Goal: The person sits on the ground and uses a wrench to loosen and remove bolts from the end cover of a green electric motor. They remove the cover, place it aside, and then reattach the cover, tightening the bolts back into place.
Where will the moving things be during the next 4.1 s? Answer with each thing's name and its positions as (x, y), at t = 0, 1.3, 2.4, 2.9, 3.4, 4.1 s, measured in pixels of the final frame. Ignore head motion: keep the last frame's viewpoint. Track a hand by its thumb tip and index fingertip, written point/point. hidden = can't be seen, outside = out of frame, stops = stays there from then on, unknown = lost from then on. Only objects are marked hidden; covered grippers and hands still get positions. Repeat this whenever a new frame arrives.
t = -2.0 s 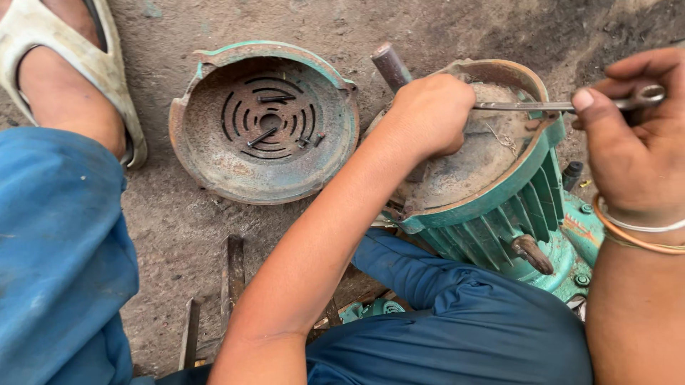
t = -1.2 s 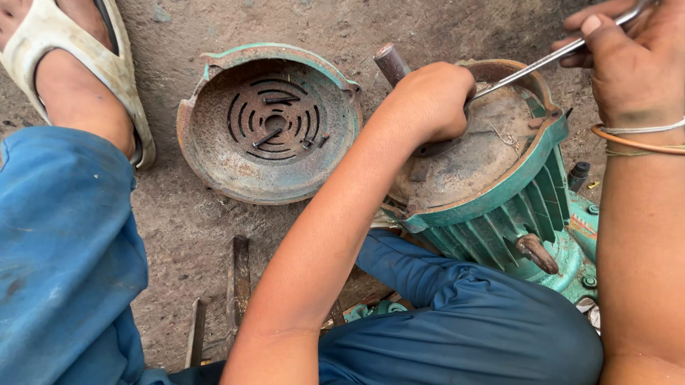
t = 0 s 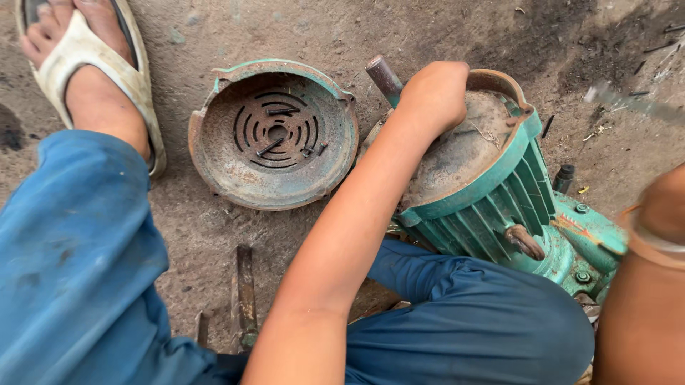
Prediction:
silver ring wrench: (640, 105) (559, 174) (560, 175) (560, 175) (562, 172) (565, 171)
left hand: (448, 101)/(458, 87) (450, 104)/(463, 91) (451, 102)/(465, 90) (454, 101)/(474, 78) (454, 93)/(479, 72) (453, 93)/(461, 82)
right hand: (684, 144)/outside (555, 164)/(552, 154) (555, 164)/(553, 155) stops

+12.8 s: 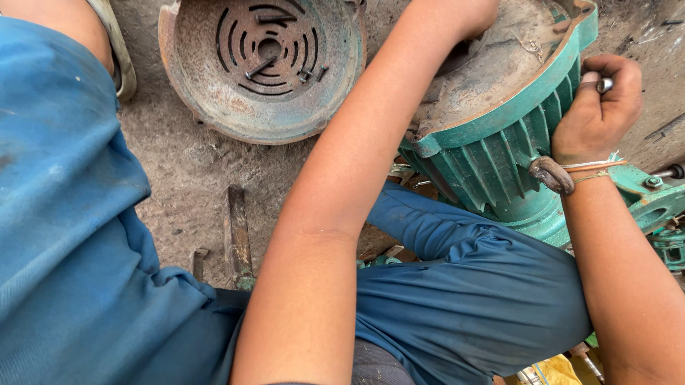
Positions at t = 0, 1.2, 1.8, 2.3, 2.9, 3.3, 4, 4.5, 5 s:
silver ring wrench: (604, 86) (604, 91) (583, 79) (575, 83) (566, 87) (562, 86) (567, 86) hidden hidden
right hand: (594, 80)/(590, 72) (591, 84)/(587, 75) (572, 84)/(563, 74) (564, 90)/(551, 83) (557, 84)/(550, 74) (552, 83)/(544, 75) (556, 82)/(550, 72) (559, 82)/(548, 77) unknown

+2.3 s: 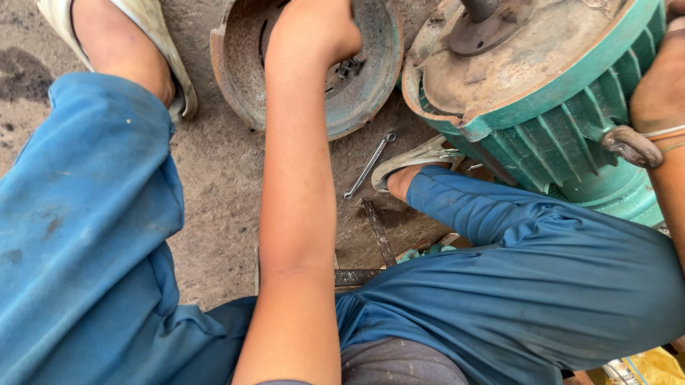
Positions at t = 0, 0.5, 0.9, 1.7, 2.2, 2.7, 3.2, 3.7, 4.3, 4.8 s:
silver ring wrench: outside (678, 34) (672, 34) (681, 32) hidden hidden hidden (572, 39) outside outside
left hand: (342, 34)/(349, 14) (484, 50)/outside (498, 39)/outside (501, 32)/outside (501, 22)/(470, 3) (367, 119)/(360, 84) (379, 118)/(377, 117) (376, 71)/(380, 66) (366, 58)/(370, 55) (372, 48)/(378, 47)
right hand: (677, 37)/(657, 30) (665, 31)/(654, 21) (657, 32)/(645, 24) (663, 30)/(653, 19) (669, 28)/(652, 24) unknown

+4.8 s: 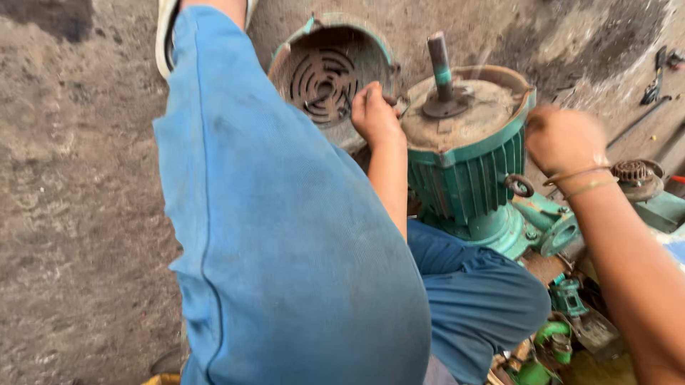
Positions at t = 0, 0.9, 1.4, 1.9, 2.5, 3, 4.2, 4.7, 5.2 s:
silver ring wrench: (539, 79) (499, 113) (476, 289) (561, 384) (531, 382) (513, 364) (380, 275) (374, 269) (374, 269)
silver ring wrench: (318, 230) (318, 230) (318, 230) (318, 230) (318, 230) (318, 230) (318, 230) (322, 210) (422, 261)
left hand: (374, 91)/(375, 92) (381, 95)/(382, 94) (442, 123)/(437, 112) (502, 206)/(514, 187) (422, 267)/(418, 265) (421, 249)/(405, 237) (461, 193)/(463, 159) (456, 203)/(465, 169) (474, 194)/(514, 146)
right hand: (555, 115)/(544, 113) (514, 127)/(510, 114) (456, 281)/(457, 271) (467, 311)/(459, 309) (429, 302)/(417, 306) (409, 282)/(407, 271) (287, 230)/(286, 231) (286, 211)/(285, 213) (382, 251)/(375, 251)

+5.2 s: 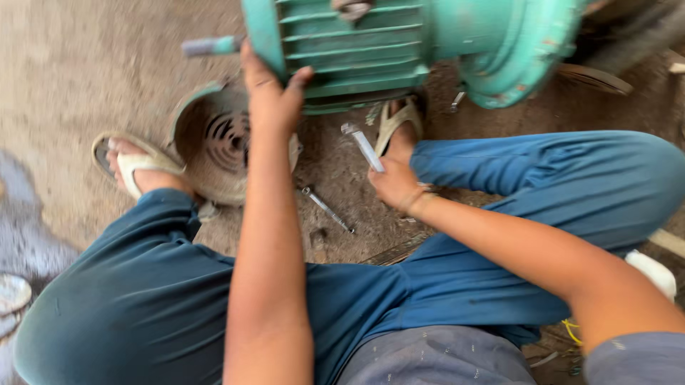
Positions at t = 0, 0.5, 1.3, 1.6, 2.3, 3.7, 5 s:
silver ring wrench: (369, 153) (439, 125) (450, 117) (451, 116) (433, 112) (480, 126) outside
left hand: (311, 70)/(241, 34) (302, 63)/(237, 29) (300, 67)/(237, 31) (301, 67)/(237, 33) (308, 63)/(231, 36) (430, 93)/(444, 67) (422, 77)/(423, 53)
right hand: (372, 168)/(375, 172) (424, 132)/(422, 137) (431, 128)/(441, 132) (435, 130)/(446, 134) (424, 126)/(432, 124) (437, 117)/(449, 132) outside

